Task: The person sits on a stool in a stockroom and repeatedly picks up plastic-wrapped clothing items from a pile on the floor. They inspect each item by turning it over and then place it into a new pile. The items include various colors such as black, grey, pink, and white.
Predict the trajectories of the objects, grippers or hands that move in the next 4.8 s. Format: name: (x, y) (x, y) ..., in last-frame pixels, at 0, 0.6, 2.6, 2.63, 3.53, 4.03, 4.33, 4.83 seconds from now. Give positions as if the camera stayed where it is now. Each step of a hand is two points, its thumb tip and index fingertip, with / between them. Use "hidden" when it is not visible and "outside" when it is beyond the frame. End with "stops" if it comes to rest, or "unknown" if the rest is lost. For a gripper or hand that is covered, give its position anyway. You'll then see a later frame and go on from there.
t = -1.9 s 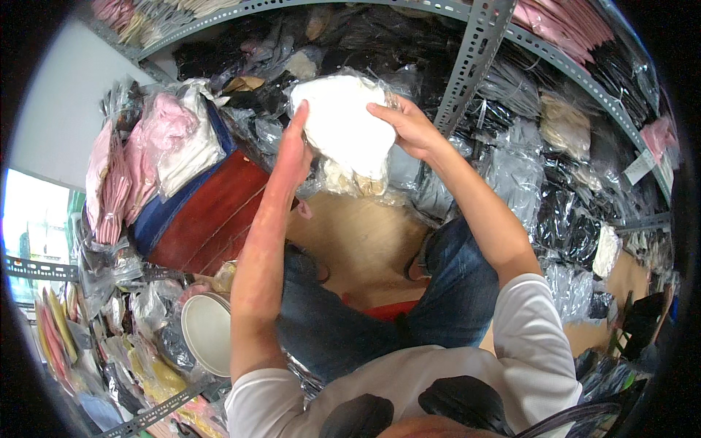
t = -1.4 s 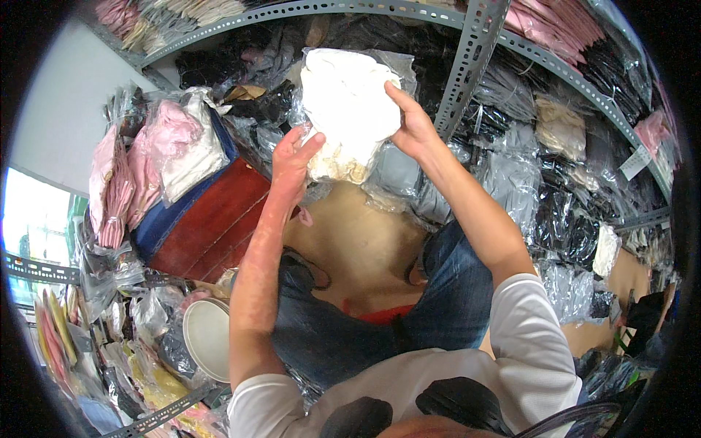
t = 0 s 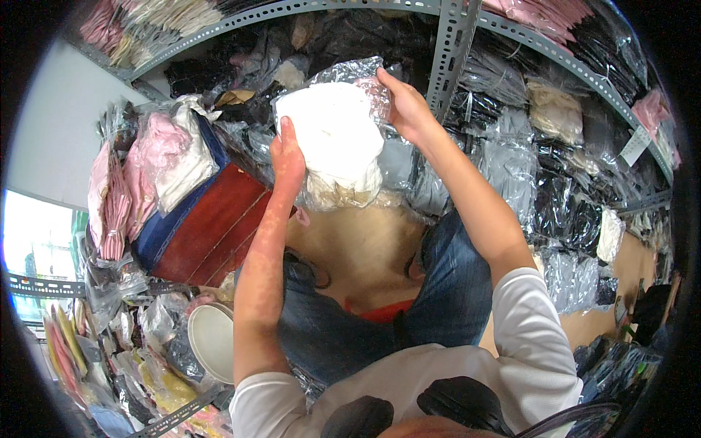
white garment in clear plastic bag: (332, 134) (294, 127) (310, 124) (310, 125) (332, 123) (333, 122) (335, 120) (302, 123)
left hand: (286, 118)/(307, 124) (233, 126)/(255, 124) (280, 127)/(275, 117) (282, 126)/(277, 116) (281, 118)/(293, 117) (288, 120)/(298, 115) (325, 138)/(321, 127) (277, 132)/(286, 131)
right hand: (382, 71)/(362, 83) (340, 120)/(342, 115) (371, 88)/(349, 97) (366, 93)/(350, 97) (356, 98)/(353, 104) (364, 85)/(355, 92) (369, 80)/(358, 84) (346, 88)/(344, 78)

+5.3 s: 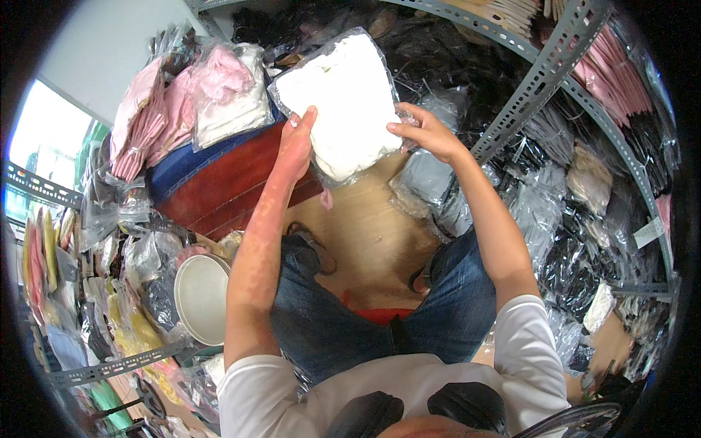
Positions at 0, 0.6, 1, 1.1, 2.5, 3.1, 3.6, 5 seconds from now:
white garment in clear plastic bag: (342, 104) (342, 98) (288, 64) (246, 52) (192, 78) stops
grey garment in clear plastic bag: (305, 114) (305, 114) (305, 114) (305, 114) (305, 114) (305, 114) (298, 118) (448, 89)
left hand: (314, 108)/(320, 103) (340, 132)/(339, 111) (287, 99)/(270, 82) (243, 70)/(216, 64) (301, 161)/(310, 154) (288, 166)/(297, 157) (297, 168)/(301, 159) (373, 82)/(385, 85)
right hand: (391, 124)/(391, 110) (396, 112)/(395, 102) (402, 101)/(401, 95) (402, 103)/(400, 97) (392, 163)/(386, 159) (326, 149)/(324, 147) (324, 138)/(322, 132) (436, 129)/(448, 97)

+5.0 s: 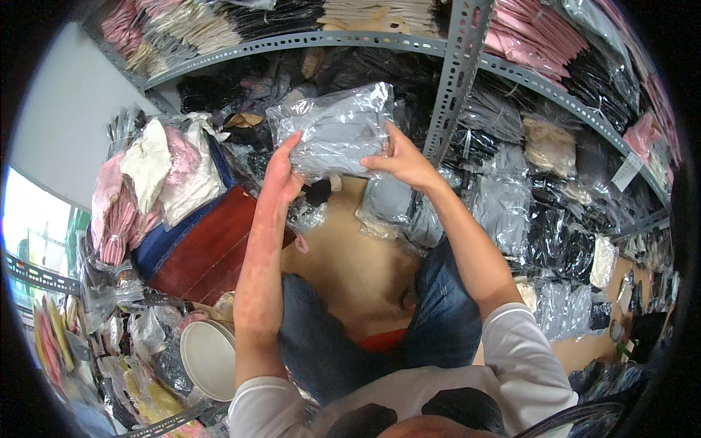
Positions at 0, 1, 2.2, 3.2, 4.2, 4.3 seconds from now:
grey garment in clear plastic bag: (334, 131) (355, 130) (353, 151) (342, 160) stops
left hand: (296, 132)/(311, 130) (311, 125)/(328, 120) (322, 149)/(320, 137) (326, 175)/(330, 166) (291, 147)/(299, 151) (280, 145)/(288, 148)
right hand: (364, 159)/(371, 122) (378, 135)/(382, 119) (370, 143)/(364, 147) (359, 166)/(357, 153) (375, 157)/(371, 144) (373, 158)/(368, 145)

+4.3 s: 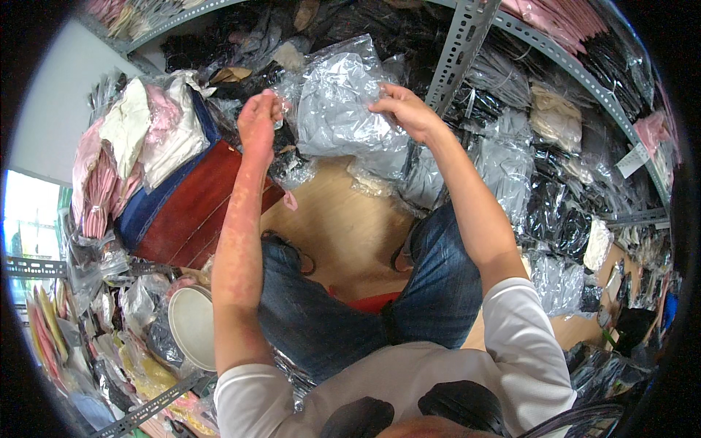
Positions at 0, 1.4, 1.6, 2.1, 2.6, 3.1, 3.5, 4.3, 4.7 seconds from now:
grey garment in clear plastic bag: (340, 101) (343, 93) (350, 87) (358, 64) (370, 114) (340, 100) (346, 111) (381, 145) (396, 153)
left hand: (269, 93)/(277, 96) (309, 108)/(296, 102) (318, 129)/(315, 117) (294, 100)/(328, 122) (307, 98)/(321, 90) (296, 96)/(297, 79) (320, 110)/(305, 100) (334, 138)/(324, 133) (310, 158)/(301, 149)
right hand: (371, 108)/(366, 94) (378, 91)/(374, 80) (382, 88)/(378, 75) (403, 73)/(395, 57) (416, 63)/(384, 66) (382, 84)/(374, 85) (386, 81)/(381, 85) (393, 138)/(398, 131) (408, 159)/(422, 161)

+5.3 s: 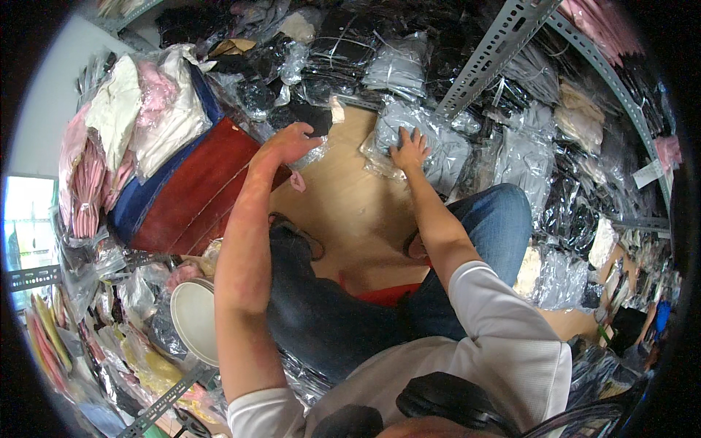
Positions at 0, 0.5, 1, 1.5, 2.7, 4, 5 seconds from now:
black garment in clear plastic bag: (278, 59) (278, 59) (278, 59) (278, 59) (340, 85) (380, 48) (318, 84)
left hand: (319, 141)/(308, 129) (278, 138)/(268, 133) (259, 152)/(245, 157) (263, 147)/(251, 152) (319, 77)/(316, 73) (352, 96)/(357, 96) (304, 74)/(293, 69)
right hand: (391, 147)/(402, 128) (349, 128)/(351, 114) (276, 69)/(278, 70) (278, 56)/(276, 58) (382, 90)/(371, 75) (397, 77)/(391, 67) (375, 95)/(385, 83)

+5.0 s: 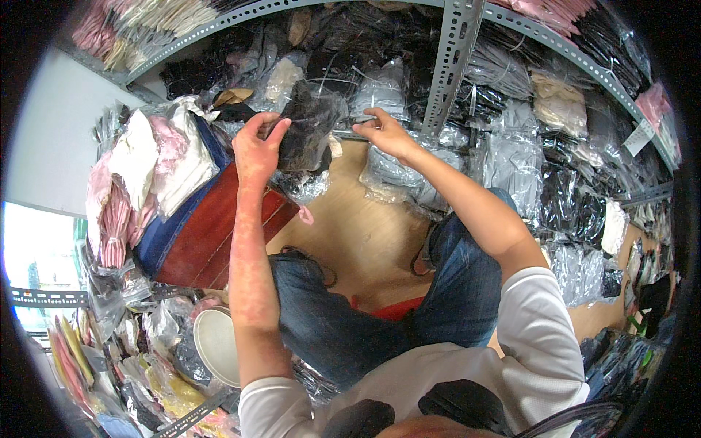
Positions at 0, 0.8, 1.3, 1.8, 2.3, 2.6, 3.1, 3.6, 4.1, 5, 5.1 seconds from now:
black garment in clear plastic bag: (305, 126) (306, 115) (315, 108) (344, 116) (334, 132) (336, 127) (341, 127) (345, 143) (348, 142) (340, 135) (339, 135)
left hand: (286, 121)/(278, 117) (253, 114)/(270, 103) (271, 113)/(283, 105) (263, 112)/(307, 111) (282, 115)/(315, 116) (313, 145)/(316, 119) (315, 128)/(318, 121) (310, 144)/(311, 150) (311, 137)/(311, 147) (310, 129)/(311, 128) (308, 126)/(312, 127)
right hand: (355, 128)/(366, 114) (352, 125)/(345, 114) (375, 95)/(364, 94) (360, 123)/(355, 119) (366, 133)/(356, 125) (365, 108)/(354, 117) (362, 119)/(355, 109) (360, 125)/(357, 127) (363, 124)/(360, 124) (359, 111)/(353, 110) (359, 110)/(353, 109)

